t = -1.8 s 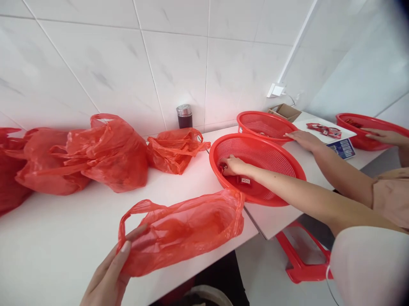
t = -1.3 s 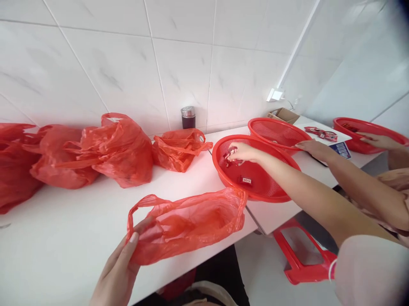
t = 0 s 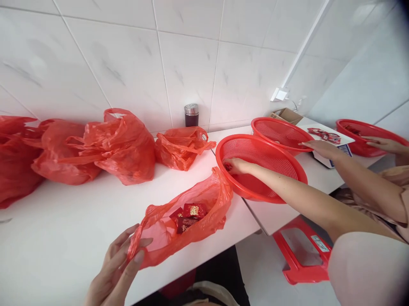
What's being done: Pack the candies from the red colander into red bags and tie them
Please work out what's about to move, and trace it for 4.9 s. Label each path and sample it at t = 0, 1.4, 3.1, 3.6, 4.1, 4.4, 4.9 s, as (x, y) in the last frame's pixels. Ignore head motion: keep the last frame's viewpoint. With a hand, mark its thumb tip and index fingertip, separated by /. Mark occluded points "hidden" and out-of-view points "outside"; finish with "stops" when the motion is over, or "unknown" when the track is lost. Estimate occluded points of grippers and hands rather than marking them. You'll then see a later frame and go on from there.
red plastic bag: (184, 221) (146, 233) (126, 232) (121, 235) (130, 229) (129, 239) (140, 218)
handful of wrapped candies: (189, 216) (147, 216) hidden hidden hidden hidden hidden
left hand: (142, 245)/(146, 245) (100, 275)/(91, 248) (135, 179)/(142, 168) (116, 178)/(130, 192) (111, 206)/(123, 207) (117, 201)/(138, 189) (100, 219)/(110, 217)
right hand: (225, 169)/(224, 166) (202, 223)/(176, 200) (95, 175)/(67, 176) (127, 197)/(126, 193) (129, 185)/(120, 183) (129, 202)/(127, 200) (171, 185)/(169, 189)

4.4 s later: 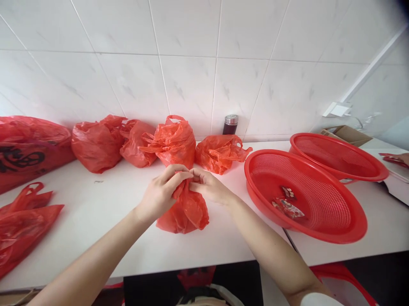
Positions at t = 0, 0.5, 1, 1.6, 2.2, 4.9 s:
red plastic bag: (183, 210) (182, 201) (185, 201) (190, 197) (186, 222) (60, 216)
left hand: (178, 181)/(193, 175) (159, 192)/(163, 194) (169, 183)/(173, 185) (172, 187)/(175, 186) (166, 196)/(164, 208) outside
right hand: (186, 183)/(184, 181) (210, 181)/(207, 183) (202, 189)/(199, 188) (204, 186)/(203, 186) (207, 181)/(200, 196) (202, 193)/(203, 195)

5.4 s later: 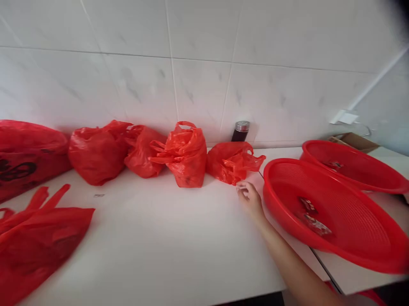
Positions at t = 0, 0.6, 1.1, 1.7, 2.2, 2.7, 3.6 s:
red plastic bag: (236, 164) (239, 197) (217, 200) (229, 242) (241, 270) (249, 265) (256, 255)
handful of wrapped candies: (315, 221) (315, 221) (315, 221) (315, 221) (315, 221) (317, 212) (322, 194)
right hand: (237, 188)/(237, 185) (216, 226)/(212, 224) (230, 217)/(226, 207) (261, 264)/(244, 221) (328, 226)/(318, 191) unknown

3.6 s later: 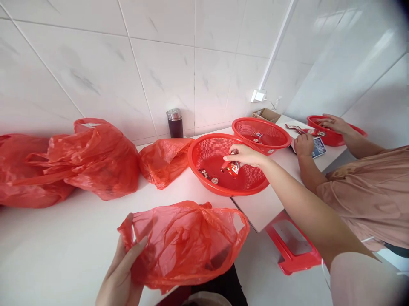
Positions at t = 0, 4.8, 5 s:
red plastic bag: (182, 244) (75, 296) (54, 285)
left hand: (147, 233)/(133, 216) outside outside
right hand: (224, 159)/(229, 158) (182, 211)/(178, 199) (182, 188)/(172, 187)

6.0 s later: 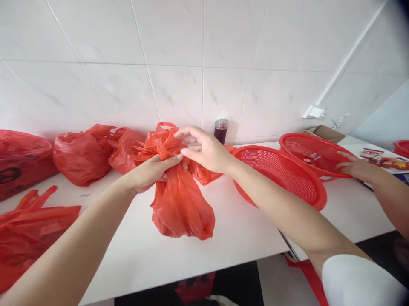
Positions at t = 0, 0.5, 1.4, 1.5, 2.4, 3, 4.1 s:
red plastic bag: (181, 204) (180, 194) (178, 203) (180, 202) (182, 203) (181, 198) (183, 202)
right hand: (184, 153)/(174, 143) (183, 171)/(179, 168) (208, 170)/(210, 174) (210, 172)/(210, 175) (201, 183)/(202, 184) (198, 182)/(199, 182) (205, 172)/(203, 172)

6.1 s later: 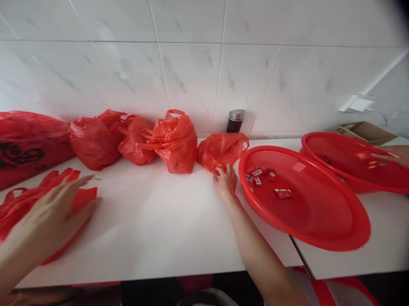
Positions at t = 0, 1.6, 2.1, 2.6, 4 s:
red plastic bag: (221, 152) (221, 174) (223, 218) (199, 209) hidden
right hand: (215, 175)/(215, 169) (221, 183)/(219, 184) (239, 218)/(232, 214) (215, 205)/(217, 195) (256, 189)/(246, 178)

